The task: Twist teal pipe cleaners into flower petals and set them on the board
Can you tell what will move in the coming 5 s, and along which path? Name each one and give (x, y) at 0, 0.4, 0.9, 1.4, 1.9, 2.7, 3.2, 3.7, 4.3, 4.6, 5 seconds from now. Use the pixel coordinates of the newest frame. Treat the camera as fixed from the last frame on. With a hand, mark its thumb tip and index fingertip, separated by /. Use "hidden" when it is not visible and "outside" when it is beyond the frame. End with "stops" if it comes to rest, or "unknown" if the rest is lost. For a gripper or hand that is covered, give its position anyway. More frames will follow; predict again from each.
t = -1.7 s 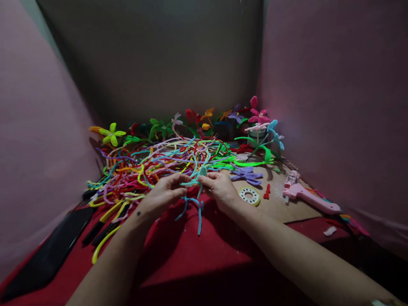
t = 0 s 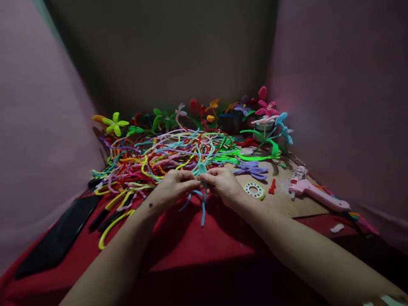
teal pipe cleaner petal: (202, 171) (203, 169) (196, 174) (198, 177) (196, 178) (197, 179) (195, 179) (202, 172) (204, 169) (207, 166) (212, 167)
left hand: (203, 184)/(200, 189) (196, 178)/(197, 183) (200, 179)/(200, 182) (198, 173)/(196, 182) (199, 173)/(197, 178) (197, 174)/(195, 177) (196, 179)/(194, 184) (202, 184)/(197, 189) (186, 160)/(188, 168) (206, 178)/(201, 181) (208, 178)/(208, 183)
right hand: (199, 176)/(204, 184) (199, 173)/(204, 181) (197, 188)/(197, 192) (198, 185)/(198, 188) (196, 186)/(197, 191) (192, 186)/(199, 192) (193, 191)/(203, 196) (198, 178)/(203, 185) (202, 174)/(201, 175) (202, 171)/(204, 171) (203, 169)/(211, 173)

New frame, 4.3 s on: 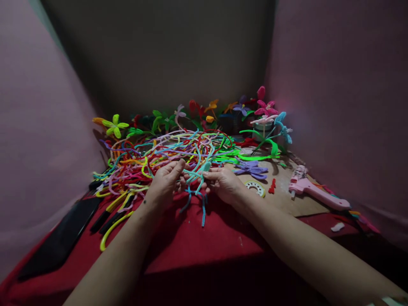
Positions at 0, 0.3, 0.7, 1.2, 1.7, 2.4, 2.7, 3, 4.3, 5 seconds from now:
teal pipe cleaner petal: (203, 170) (207, 167) (211, 168) (206, 168) (208, 166) (206, 169) (207, 169) (208, 169) (199, 173) (196, 184)
left hand: (186, 161)/(188, 169) (206, 179)/(201, 182) (208, 179)/(208, 183) (204, 175)/(201, 179) (175, 161)/(175, 166) (179, 162)/(178, 165) (200, 174)/(198, 176) (208, 181)/(202, 183) (200, 176)/(201, 183) (196, 177)/(194, 184)
right hand: (201, 175)/(201, 176) (202, 171)/(204, 172) (203, 170)/(210, 174) (199, 175)/(201, 176) (206, 169)/(210, 169) (203, 175)/(206, 174) (201, 176)/(204, 175) (202, 177)/(205, 177) (205, 180)/(205, 181) (201, 180)/(195, 180)

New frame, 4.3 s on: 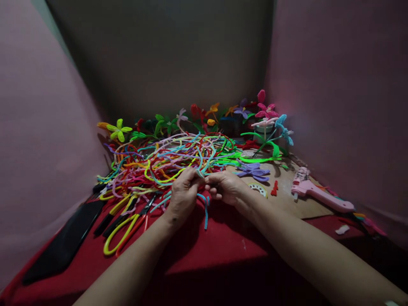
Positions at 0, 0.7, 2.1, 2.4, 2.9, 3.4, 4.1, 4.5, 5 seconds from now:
teal pipe cleaner petal: (201, 176) (198, 186) (200, 190) (205, 184) (199, 184) (206, 177) (205, 185) (208, 178) (205, 169)
left hand: (203, 178)/(203, 185) (198, 179)/(197, 186) (198, 185)/(205, 183) (206, 189)/(205, 199) (199, 176)/(206, 189) (201, 185)/(204, 185) (204, 193)/(198, 202) (208, 188)/(207, 193) (200, 173)/(200, 174)
right hand: (207, 182)/(207, 183) (203, 182)/(198, 183) (210, 184)/(206, 187) (210, 184)/(208, 187) (210, 180)/(211, 180) (213, 181)/(216, 179) (212, 183)/(214, 184) (209, 180)/(209, 180) (200, 179)/(205, 187)

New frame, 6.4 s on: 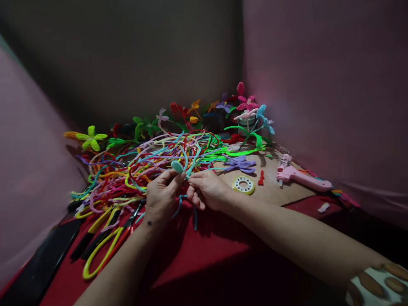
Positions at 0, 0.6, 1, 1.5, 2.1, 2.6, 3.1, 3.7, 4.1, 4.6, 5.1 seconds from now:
teal pipe cleaner petal: (178, 168) (181, 151) (236, 145) (241, 159) stops
long teal pipe cleaner: hidden hidden hidden (192, 168) (186, 176) (186, 184) (195, 161) (193, 159) (187, 161) (175, 159) (188, 168)
left hand: (187, 175)/(186, 177) (193, 160)/(192, 161) (240, 149)/(235, 153) (195, 153)/(194, 155) (179, 184)/(180, 187) (180, 182)/(180, 186) (185, 177)/(183, 177) (168, 164)/(170, 167) (155, 165)/(156, 166) (159, 158)/(168, 163) (183, 165)/(188, 171)
right hand: (189, 184)/(189, 187) (181, 187)/(185, 197) (185, 191)/(180, 191) (189, 180)/(189, 189) (193, 177)/(193, 184) (189, 182)/(192, 187) (205, 153)/(207, 158) (216, 141)/(214, 141) (218, 144)/(221, 144) (209, 145)/(210, 141) (199, 152)/(195, 157)

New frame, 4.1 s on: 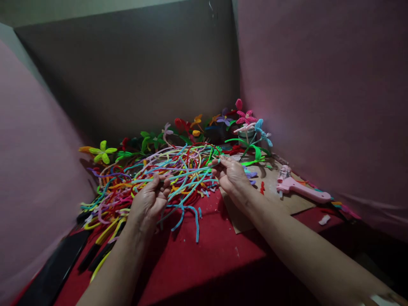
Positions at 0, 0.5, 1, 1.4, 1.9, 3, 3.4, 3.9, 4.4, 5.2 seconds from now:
long teal pipe cleaner: (190, 173) (179, 173) (191, 181) (183, 185) (179, 186) (173, 191) (174, 190) (172, 191) (175, 183) (175, 182)
left hand: (160, 177)/(161, 178) (165, 171)/(172, 176) (186, 178)/(190, 184) (180, 176)/(184, 176) (181, 178)/(185, 181) (164, 171)/(165, 180) (167, 173)/(171, 179) (162, 173)/(165, 182) (181, 179)/(183, 186) (180, 180)/(182, 185)
right hand: (219, 157)/(221, 158) (210, 159)/(211, 155) (201, 166)/(198, 170) (191, 185)/(197, 196) (183, 197)/(191, 209) (186, 187)/(190, 208) (189, 201)/(189, 200) (187, 203)/(191, 206) (193, 186)/(185, 196) (187, 200)/(186, 200)

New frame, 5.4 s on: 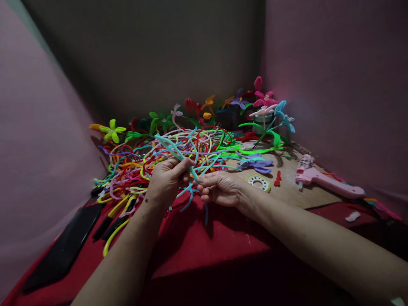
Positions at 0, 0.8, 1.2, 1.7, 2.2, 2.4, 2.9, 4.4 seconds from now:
long teal pipe cleaner: (185, 162) (190, 165) (193, 168) (194, 168) (197, 168) (197, 167) (198, 166) (182, 176)
left hand: (192, 160)/(193, 167) (192, 161)/(184, 172) (195, 163)/(185, 174) (197, 163)/(187, 174) (201, 170)/(195, 179) (200, 170)/(194, 178) (197, 172)/(199, 173) (189, 175)/(188, 165)
right hand: (197, 184)/(199, 182) (195, 181)/(196, 183) (198, 180)/(197, 186) (197, 178)/(197, 183) (200, 176)/(202, 181) (200, 174)/(202, 179) (202, 177)/(203, 179) (198, 174)/(197, 179)

